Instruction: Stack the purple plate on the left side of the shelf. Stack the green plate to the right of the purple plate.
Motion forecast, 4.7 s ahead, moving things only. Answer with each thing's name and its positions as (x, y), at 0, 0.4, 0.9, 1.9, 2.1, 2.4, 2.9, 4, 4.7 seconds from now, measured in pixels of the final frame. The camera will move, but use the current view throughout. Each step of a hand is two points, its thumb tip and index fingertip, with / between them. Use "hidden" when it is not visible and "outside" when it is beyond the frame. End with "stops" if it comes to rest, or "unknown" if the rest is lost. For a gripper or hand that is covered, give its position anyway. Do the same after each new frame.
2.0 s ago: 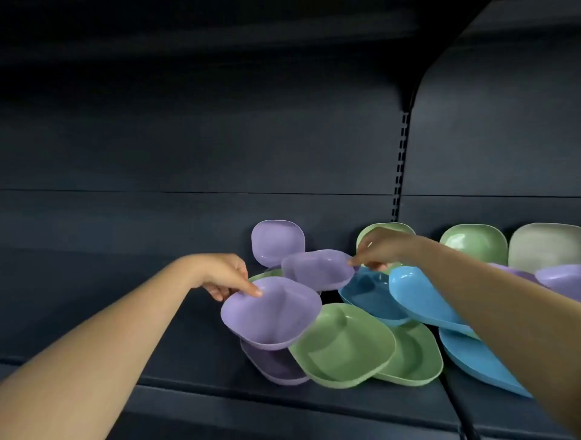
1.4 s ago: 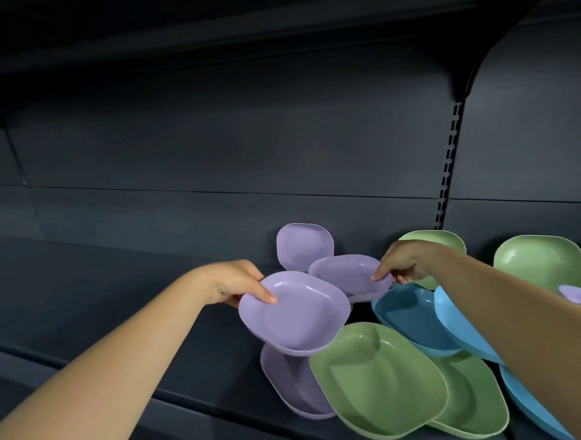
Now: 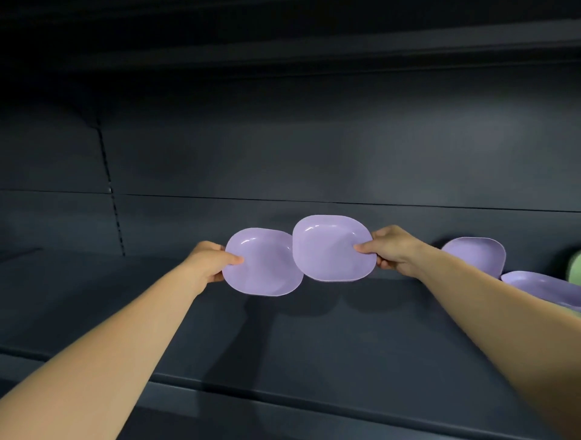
purple plate: (262, 261) (182, 258) (124, 259) (4, 300) (4, 300) hidden hidden hidden hidden
purple plate: (334, 248) (281, 240) (227, 255) (167, 287) (140, 300) (130, 305) (133, 306) hidden hidden
green plate: (539, 312) (539, 312) (539, 312) (539, 312) (539, 312) (539, 312) (539, 312) (539, 312) (550, 325)
left hand: (242, 260)/(238, 258) (189, 265)/(186, 263) (167, 271)/(165, 270) (118, 275)/(123, 280) (118, 275)/(129, 275) (120, 298)/(134, 280) (114, 309)/(139, 280) (463, 285)/(464, 275) (530, 323)/(491, 317)
right hand: (358, 251)/(367, 252) (305, 246)/(307, 247) (250, 264)/(253, 264) (192, 295)/(194, 292) (170, 301)/(171, 295) (161, 311)/(158, 300) (162, 316)/(164, 304) outside outside

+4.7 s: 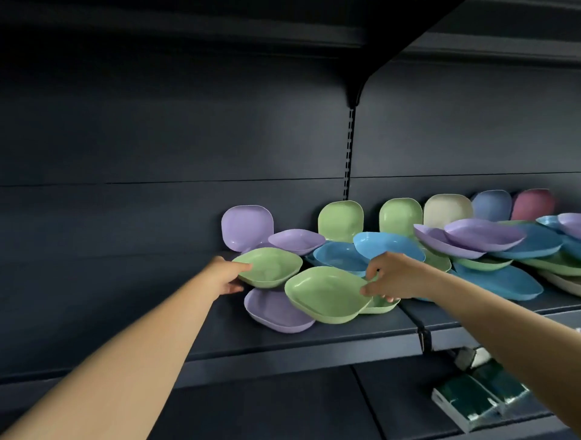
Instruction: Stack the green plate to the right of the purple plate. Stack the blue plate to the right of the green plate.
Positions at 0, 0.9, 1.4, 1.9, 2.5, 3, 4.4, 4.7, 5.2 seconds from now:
green plate: (268, 267) (98, 269) outside outside outside hidden hidden hidden hidden
green plate: (328, 294) (197, 249) (19, 285) outside outside outside outside stops
blue plate: (340, 256) (340, 256) (340, 256) (340, 256) (340, 256) (340, 256) (340, 256) (340, 256) (329, 261)
left hand: (252, 268)/(238, 269) (75, 272)/(74, 270) outside outside outside outside (277, 257)/(278, 237) (326, 246)/(321, 235) (324, 252)/(311, 258)
right hand: (361, 290)/(372, 287) (243, 263)/(228, 262) (52, 306)/(45, 303) outside outside outside (335, 278)/(336, 245) (404, 267)/(402, 237) (395, 238)/(384, 222)

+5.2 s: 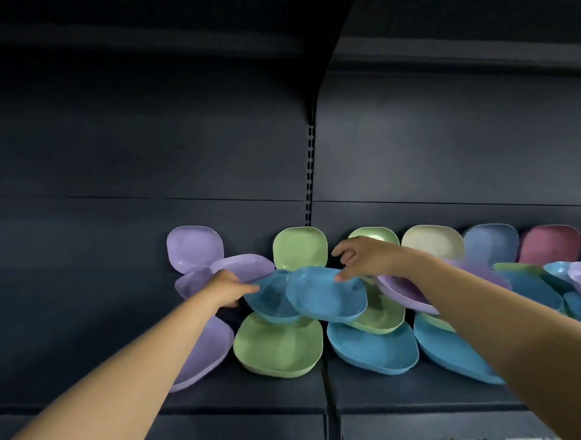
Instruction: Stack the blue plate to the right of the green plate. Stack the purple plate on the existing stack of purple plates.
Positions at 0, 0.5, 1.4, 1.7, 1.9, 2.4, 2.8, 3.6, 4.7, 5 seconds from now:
blue plate: (272, 297) (268, 299) (214, 259) (105, 259) outside outside outside outside hidden hidden
blue plate: (327, 293) (329, 302) (277, 264) (173, 262) (67, 267) outside outside outside outside outside
left hand: (259, 287)/(240, 294) (249, 298)/(249, 295) (193, 268)/(190, 267) (70, 270)/(68, 269) outside outside outside outside (80, 283)/(82, 273) (172, 318)/(158, 311)
right hand: (335, 280)/(332, 257) (324, 287)/(323, 280) (285, 237)/(281, 242) (193, 233)/(191, 238) (105, 240)/(110, 242) (23, 294)/(18, 296) (26, 304)/(17, 301) outside (116, 290)/(131, 262) (240, 293)/(247, 266)

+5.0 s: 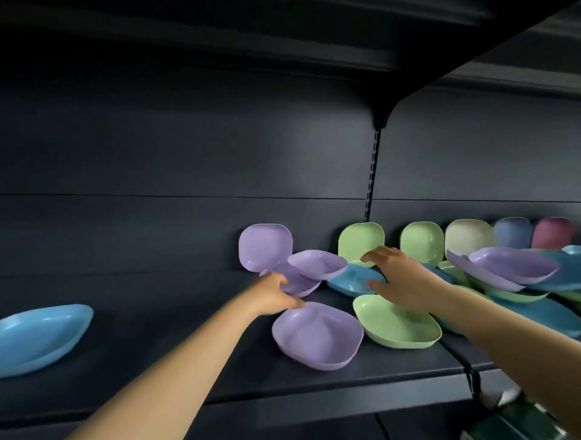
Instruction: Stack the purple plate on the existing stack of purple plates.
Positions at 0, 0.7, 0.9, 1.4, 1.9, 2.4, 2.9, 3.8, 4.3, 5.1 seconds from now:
purple plate: (318, 335) (293, 316) (274, 301) (149, 269) outside outside outside outside hidden hidden
purple plate: (317, 264) (318, 265) (317, 262) (234, 237) outside outside outside outside outside outside
left hand: (306, 306)/(289, 300) (272, 304)/(268, 308) (251, 297)/(247, 296) (116, 273)/(117, 267) outside outside outside outside outside (67, 297)/(94, 268)
right hand: (366, 279)/(359, 256) (340, 265)/(346, 269) (346, 266)/(345, 267) (263, 253)/(259, 248) outside outside outside outside outside (104, 334)/(143, 280)

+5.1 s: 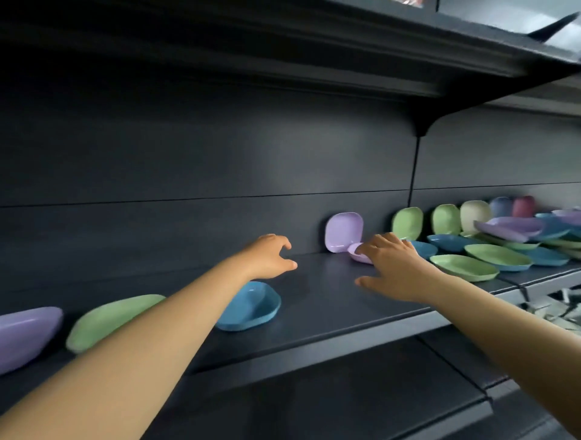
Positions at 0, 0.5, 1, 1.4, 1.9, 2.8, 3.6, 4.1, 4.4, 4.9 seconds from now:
purple plate: (343, 231) (343, 231) (341, 233) (337, 236) (336, 232) (189, 234) outside outside outside hidden
purple plate: (359, 253) (359, 253) (359, 253) (360, 265) (348, 268) (251, 242) (122, 267) (133, 286) (95, 335) (99, 338)
left hand: (295, 262)/(289, 245) (366, 241)/(356, 230) (345, 227)/(331, 211) (335, 231)/(327, 232) (329, 236)/(324, 240) (172, 237)/(165, 235) outside outside outside outside
right hand: (350, 276)/(349, 244) (439, 260)/(435, 236) (407, 242)/(400, 229) (374, 247)/(372, 243) (366, 253)/(362, 253) (266, 233)/(263, 231) (98, 259)/(101, 250) (88, 287)/(93, 275) (41, 326)/(60, 318) (39, 330)/(57, 313)

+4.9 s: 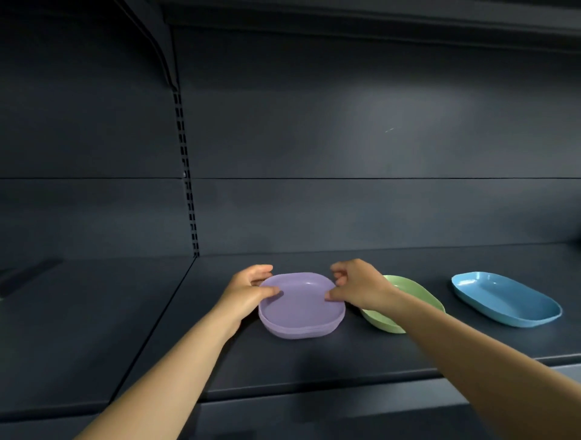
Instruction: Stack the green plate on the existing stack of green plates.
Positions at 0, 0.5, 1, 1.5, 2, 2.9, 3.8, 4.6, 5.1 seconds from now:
green plate: outside outside outside outside outside outside outside (576, 268) (468, 280)
green plate: outside outside outside outside outside outside outside outside (491, 247)
left hand: (279, 292)/(274, 266) (418, 258)/(406, 237) outside outside outside outside outside (543, 270)/(538, 269) (442, 275)/(428, 272)
right hand: (324, 297)/(331, 283) (492, 275)/(487, 243) outside outside outside outside outside outside (506, 240)/(487, 240)

